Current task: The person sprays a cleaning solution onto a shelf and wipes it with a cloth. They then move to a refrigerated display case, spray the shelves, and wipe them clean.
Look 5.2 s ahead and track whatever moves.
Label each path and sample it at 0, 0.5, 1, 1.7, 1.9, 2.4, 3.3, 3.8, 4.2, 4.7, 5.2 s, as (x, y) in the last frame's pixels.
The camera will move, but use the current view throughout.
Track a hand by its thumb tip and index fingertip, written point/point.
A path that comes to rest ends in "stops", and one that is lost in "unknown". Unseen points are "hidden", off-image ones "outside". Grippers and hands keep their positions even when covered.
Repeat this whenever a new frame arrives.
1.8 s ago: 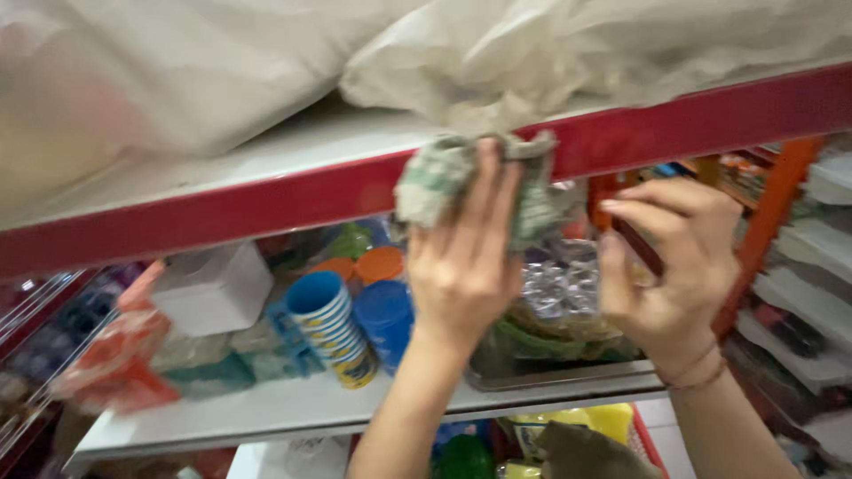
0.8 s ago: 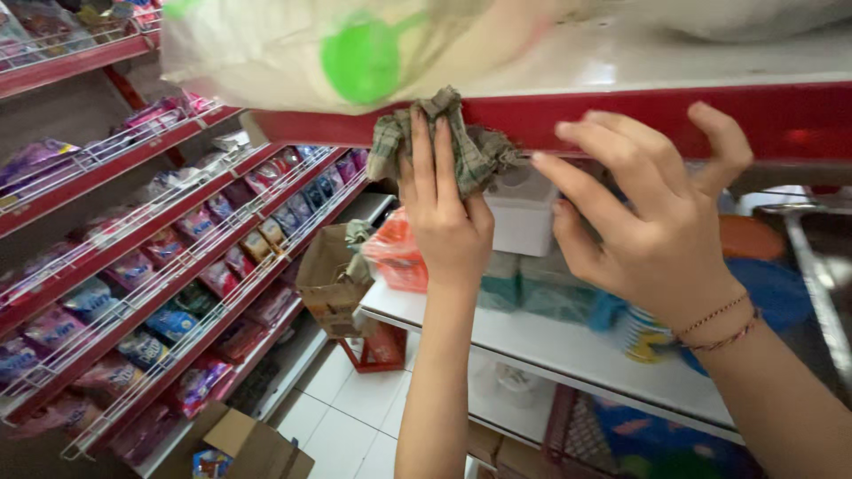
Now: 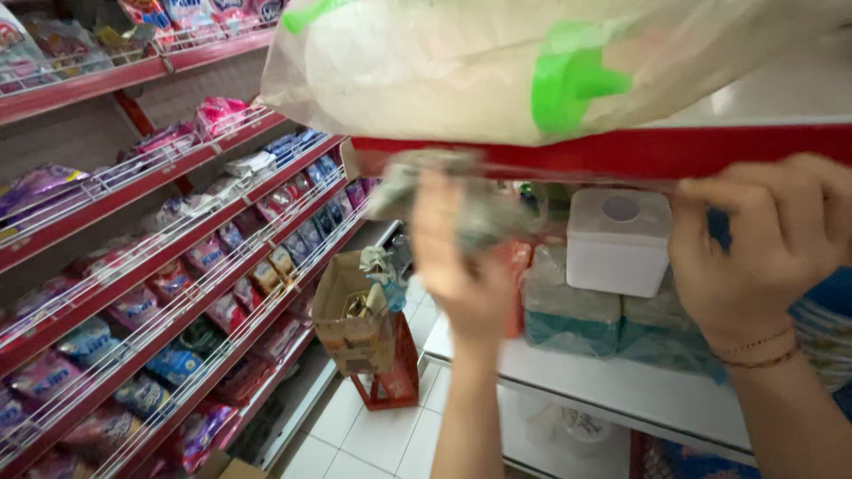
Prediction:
green checked cloth: (450, 200) (500, 165) (683, 181) (744, 229) (851, 252) outside hidden outside hidden outside outside
left hand: (474, 228)/(454, 171) (508, 190)/(495, 144) (717, 236)/(704, 165) (828, 281)/(818, 185) outside outside unknown
right hand: (697, 181)/(698, 188) (690, 177)/(695, 186) (718, 206)/(754, 197) outside outside outside unknown

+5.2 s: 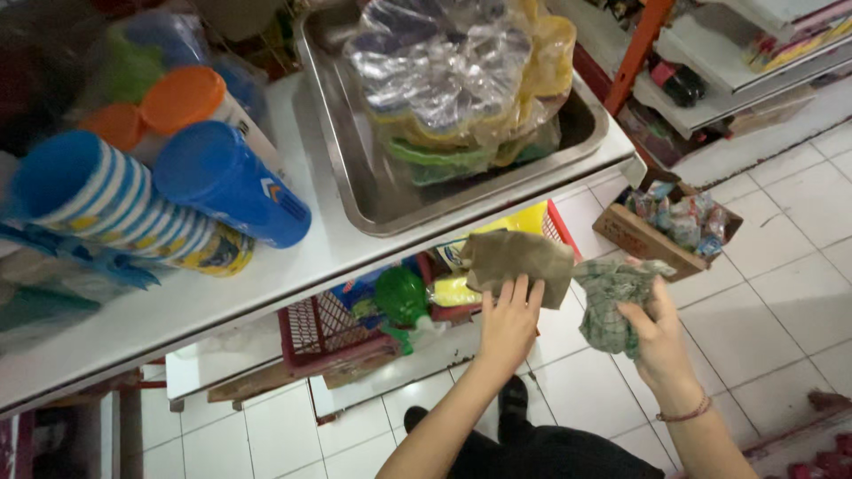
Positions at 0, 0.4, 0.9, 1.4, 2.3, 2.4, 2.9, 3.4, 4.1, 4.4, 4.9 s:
green checked cloth: (615, 303) (607, 345) hidden hidden (504, 232) (508, 224) (461, 284) (461, 284) hidden hidden hidden
olive-brown cloth: (519, 266) (550, 294) (591, 338) (607, 335) (571, 228) (570, 218) (506, 274) (506, 274) hidden hidden hidden
green spray bottle: (402, 303) (402, 303) (402, 303) (448, 303) (476, 339) (479, 338) (504, 392) outside outside outside outside
left hand: (536, 323)/(540, 285) (556, 316)/(555, 303) (569, 411)/(576, 393) (482, 328)/(499, 339) (465, 386)/(476, 392) (469, 384)/(480, 393) (492, 424)/(491, 444) outside outside outside outside
right hand: (621, 305)/(628, 266) (639, 332)/(599, 308) (621, 326)/(592, 310) (636, 318)/(604, 308) (521, 232)/(555, 188) (520, 236)/(551, 192) (552, 352)/(571, 327) outside outside outside outside

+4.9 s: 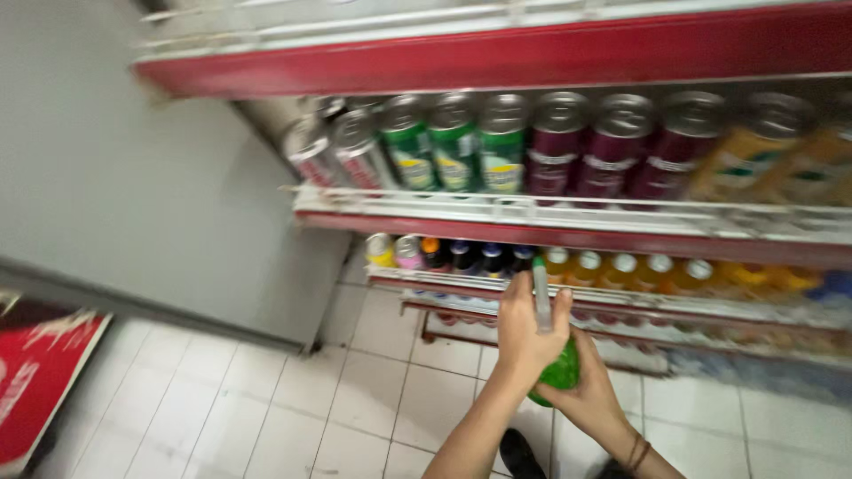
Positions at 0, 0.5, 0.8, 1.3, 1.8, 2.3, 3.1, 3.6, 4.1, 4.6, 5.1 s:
green spray bottle: (552, 349) (752, 383) outside outside (646, 341) (437, 317) (287, 281) (514, 245) outside outside hidden
left hand: (568, 289)/(542, 286) (805, 330)/(766, 306) outside outside (656, 289)/(628, 285) (440, 273)/(428, 274) (316, 207)/(292, 206) (570, 156)/(509, 154) outside unknown
right hand: (534, 380)/(561, 325) (683, 408)/(745, 362) (809, 440)/outside (833, 437)/outside (606, 387)/(641, 322) (445, 362)/(457, 302) (364, 336)/(362, 238) (492, 311)/(535, 213) (767, 358)/outside outside outside

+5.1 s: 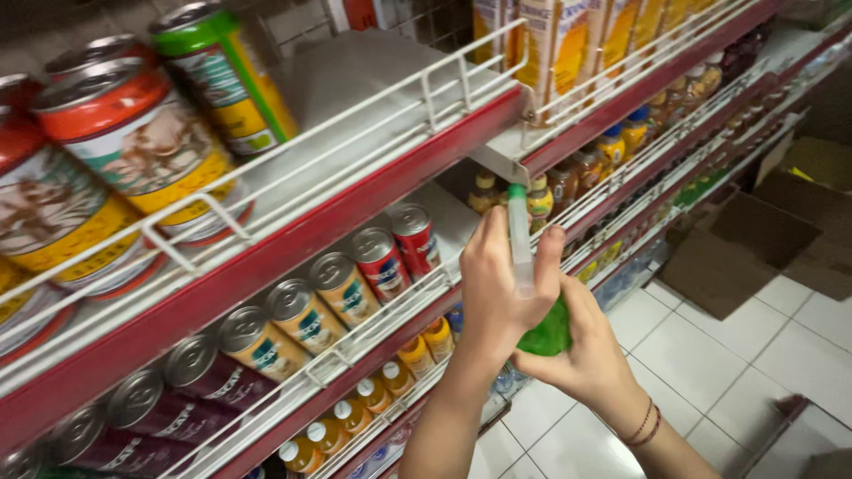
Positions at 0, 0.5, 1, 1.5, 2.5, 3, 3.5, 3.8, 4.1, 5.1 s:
green checked cloth: hidden hidden (730, 345) (730, 345) (730, 345) (708, 373) (691, 387) (649, 325) (609, 330) (797, 448)
olive-brown cloth: hidden hidden (705, 348) (705, 348) (705, 348) (682, 365) (685, 380) (617, 292) (559, 270) (698, 388)
green spray bottle: (537, 303) (552, 382) (590, 428) (662, 472) outside outside outside outside stops
left hand: (556, 228)/(527, 226) (580, 332)/(554, 303) (579, 407)/(595, 381) (604, 409)/(618, 420) (597, 465)/(621, 471) (645, 450)/(672, 436) (668, 427)/(676, 425) (599, 365)/(610, 365) (532, 372)/(541, 371) (707, 436)/(736, 440)
right hand: (514, 354)/(539, 279) (528, 416)/(559, 364) (566, 459)/(618, 422) outside outside outside outside (561, 441)/(612, 450) (561, 413)/(617, 423) outside

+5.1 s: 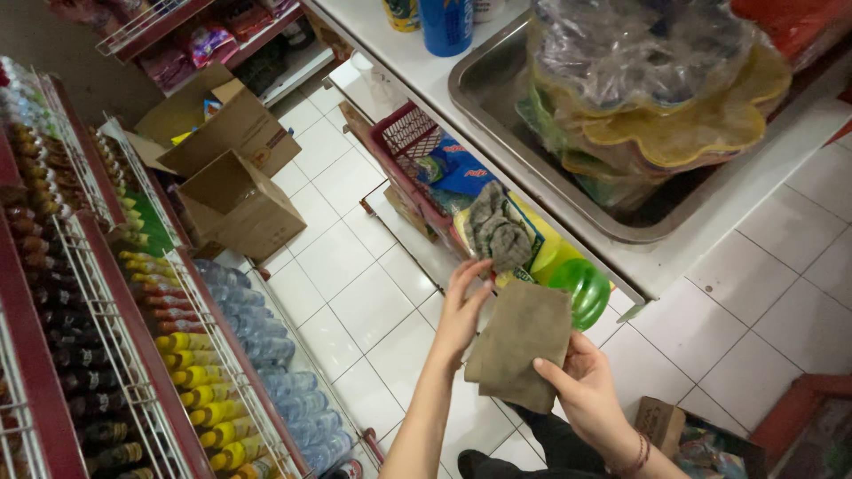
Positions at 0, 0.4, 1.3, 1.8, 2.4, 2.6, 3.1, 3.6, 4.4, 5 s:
olive-brown cloth: (522, 343) (551, 171) outside outside outside outside outside outside outside hidden
left hand: (486, 288)/(487, 265) (500, 270)/(472, 234) (504, 422)/(451, 409) outside outside (268, 450)/(214, 442) outside outside outside outside
right hand: (538, 363)/(540, 328) (539, 249)/(519, 226) (510, 421)/(493, 405) outside (388, 458)/(376, 459) (360, 419)/(349, 419) (303, 460)/(290, 467) outside outside outside

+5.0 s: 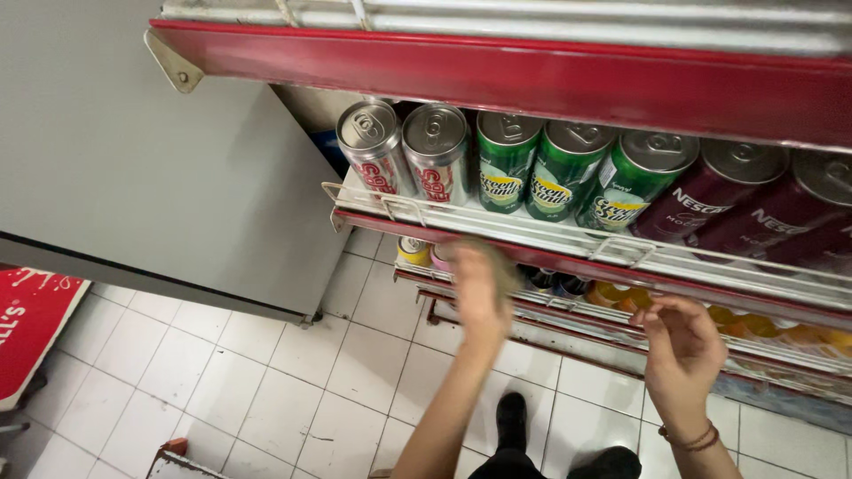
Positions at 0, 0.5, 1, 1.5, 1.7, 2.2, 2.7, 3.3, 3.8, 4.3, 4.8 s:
olive-brown cloth: (482, 270) (485, 264) (411, 255) (441, 270) (384, 258) (444, 266) (539, 283) (740, 314) outside outside outside
left hand: (498, 287)/(482, 247) (493, 272)/(504, 253) (424, 281)/(405, 236) (451, 291)/(467, 265) (411, 280)/(414, 247) (459, 304)/(467, 260) (559, 314)/(569, 269) (759, 339)/(808, 306) outside outside outside
right hand: (648, 315)/(655, 301) (618, 328)/(630, 312) (572, 318)/(584, 273) (569, 330)/(567, 287) (571, 326)/(568, 287) (572, 327)/(571, 286) (598, 329)/(600, 297) (847, 381)/outside outside outside outside

